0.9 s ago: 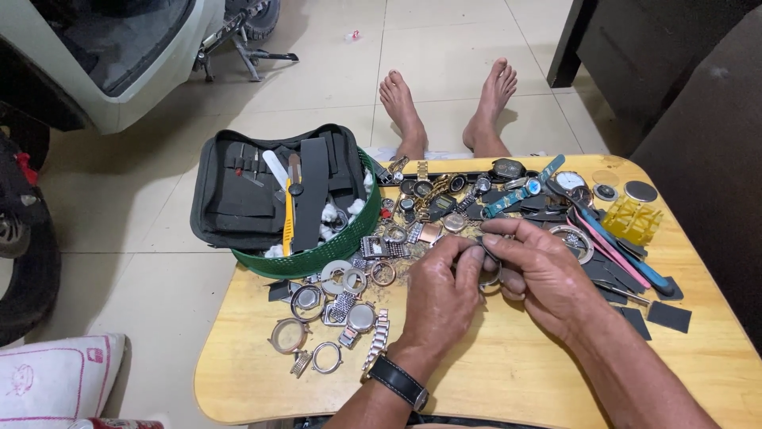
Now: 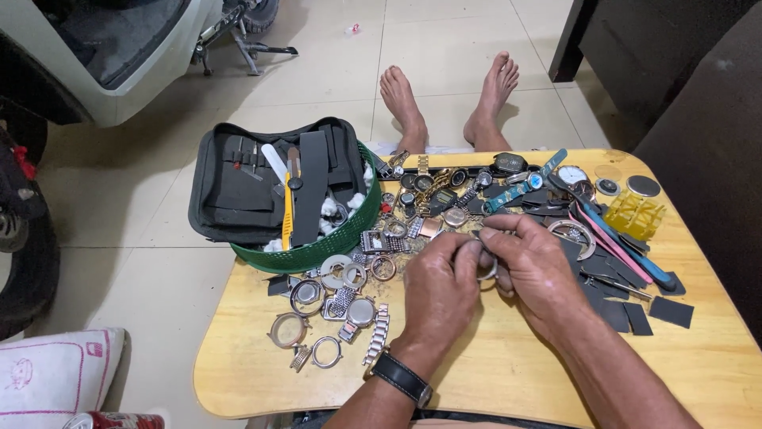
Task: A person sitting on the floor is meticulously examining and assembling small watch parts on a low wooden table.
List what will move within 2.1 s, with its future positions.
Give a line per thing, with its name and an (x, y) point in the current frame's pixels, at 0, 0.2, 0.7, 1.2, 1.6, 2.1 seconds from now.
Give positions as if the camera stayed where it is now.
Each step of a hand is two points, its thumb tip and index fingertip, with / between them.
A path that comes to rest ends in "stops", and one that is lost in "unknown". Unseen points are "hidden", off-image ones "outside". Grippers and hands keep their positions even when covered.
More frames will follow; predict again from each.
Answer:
left hand: (473, 246)/(483, 247) (472, 245)/(481, 248) (458, 242)/(471, 237) (465, 243)/(474, 245) (459, 239)/(470, 241) (465, 243)/(477, 245)

